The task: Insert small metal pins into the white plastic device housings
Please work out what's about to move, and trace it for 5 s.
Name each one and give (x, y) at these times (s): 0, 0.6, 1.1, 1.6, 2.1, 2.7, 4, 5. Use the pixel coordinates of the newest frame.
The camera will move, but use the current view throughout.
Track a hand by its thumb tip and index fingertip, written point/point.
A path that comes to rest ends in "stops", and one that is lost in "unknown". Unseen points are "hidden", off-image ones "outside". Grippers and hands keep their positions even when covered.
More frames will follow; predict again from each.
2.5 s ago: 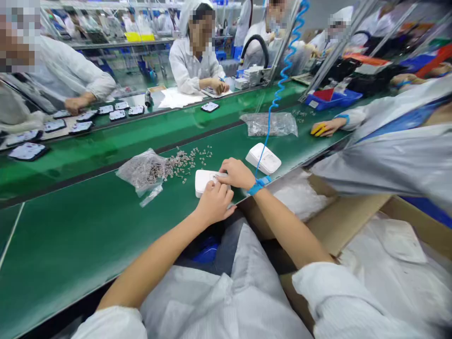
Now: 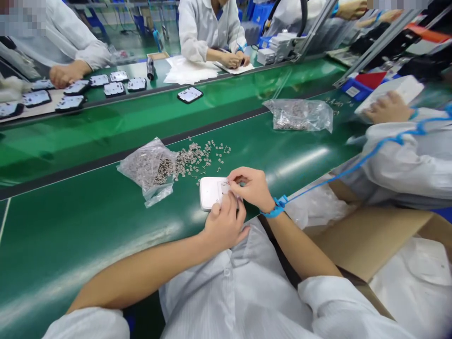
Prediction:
left hand: (248, 223)/(240, 198) (243, 222)/(240, 201) (244, 221)/(238, 203) (247, 222)/(240, 201) (246, 218)/(241, 200) (245, 219)/(239, 202) (247, 227)/(242, 208) (246, 223)/(241, 199)
right hand: (231, 180)/(229, 181) (233, 179)/(225, 184) (224, 182)/(227, 185) (222, 183)/(235, 182) (229, 183)/(230, 184) (232, 182)/(231, 186) (230, 186)/(227, 191) (230, 151)/(227, 149)

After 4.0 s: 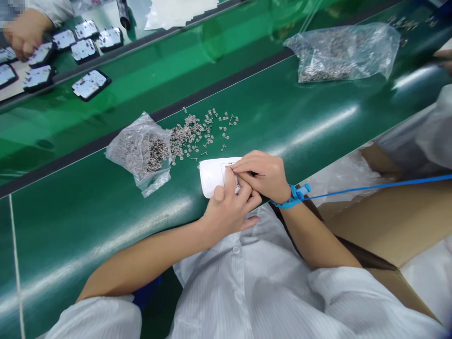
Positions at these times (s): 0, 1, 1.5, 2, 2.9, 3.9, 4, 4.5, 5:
left hand: (257, 213)/(251, 193) (256, 209)/(250, 183) (256, 208)/(251, 182) (255, 212)/(249, 182) (256, 211)/(250, 183) stops
right hand: (237, 170)/(232, 176) (236, 122)/(233, 121) (244, 118)/(241, 122) (238, 124)/(237, 126) (236, 163)/(238, 165) (249, 170)/(239, 172) (249, 171)/(238, 173) (248, 175)/(238, 177) (243, 173)/(233, 174)

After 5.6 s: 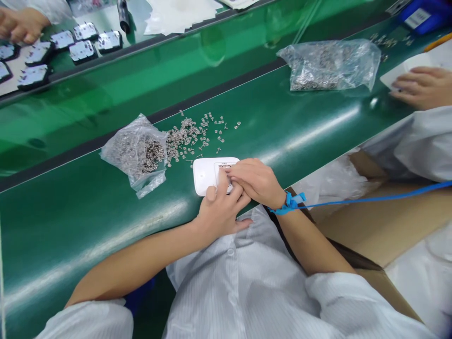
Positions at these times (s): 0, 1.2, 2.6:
right hand: (236, 178)/(226, 178) (234, 178)/(221, 175) (232, 166)/(229, 169)

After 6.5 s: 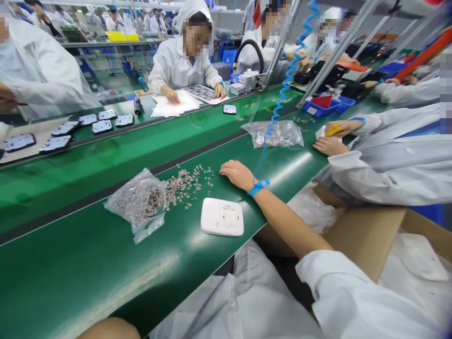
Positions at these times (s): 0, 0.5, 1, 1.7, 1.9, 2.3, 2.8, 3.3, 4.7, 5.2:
right hand: (221, 170)/(218, 174) (234, 197)/(233, 201) (228, 205)/(228, 208) (240, 218)/(232, 216) (236, 222)/(229, 220) (236, 223)/(229, 219) (237, 224)/(228, 214) (239, 225)/(228, 217) (228, 209)/(223, 202) (227, 209)/(222, 203)

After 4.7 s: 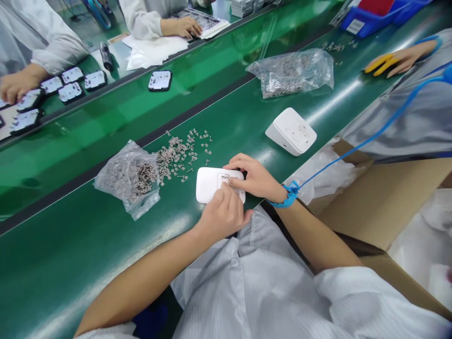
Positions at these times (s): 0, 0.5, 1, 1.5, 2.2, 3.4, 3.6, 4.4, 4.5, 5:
white plastic device housing: (220, 186) (218, 187) (205, 189) (205, 191) (205, 193) (205, 192) stops
left hand: (252, 211)/(237, 189) (251, 210)/(235, 189) (242, 202)/(222, 186) (241, 203)/(223, 187) (241, 203)/(224, 190) (245, 204)/(228, 186) (245, 204)/(226, 186) (244, 202)/(230, 186) stops
right hand: (228, 179)/(222, 172) (227, 180)/(221, 174) (213, 138)/(207, 137) (217, 144)/(211, 144) (225, 154)/(224, 157) (218, 175)/(219, 179) (217, 176)/(221, 173) (230, 186)/(216, 184) stops

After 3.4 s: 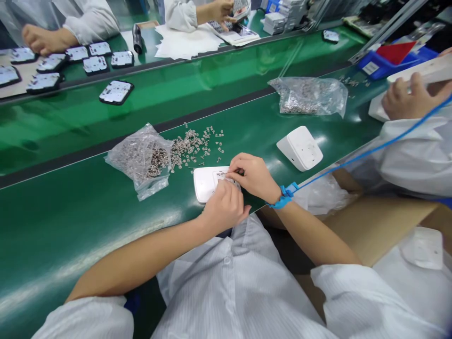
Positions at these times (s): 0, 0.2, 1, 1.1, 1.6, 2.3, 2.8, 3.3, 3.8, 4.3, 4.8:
white plastic device housing: (215, 185) (217, 184) (215, 184) (216, 182) (217, 182) (217, 184) (218, 185) (217, 186) (119, 232) outside outside
white plastic device housing: (300, 149) (300, 149) (300, 149) (300, 149) (300, 149) (300, 149) (300, 149) (300, 149) (301, 150) (232, 192) (213, 192)
left hand: (249, 204)/(235, 185) (249, 204)/(234, 184) (249, 202)/(238, 185) (249, 202)/(237, 185) (249, 199)/(237, 185) (248, 200)/(236, 185) (248, 203)/(236, 187) (246, 206)/(235, 188) (150, 236)/(146, 236) (200, 234)/(193, 222) (244, 221)/(226, 187)
right hand: (228, 173)/(229, 177) (226, 173)/(232, 171) (239, 184)/(226, 180) (239, 185)/(226, 180) (239, 184)/(226, 179) (240, 186)/(227, 179) (238, 185)/(226, 183) (231, 186)/(221, 183) (288, 162)/(299, 151) (238, 158)/(241, 162) (225, 139)/(224, 143)

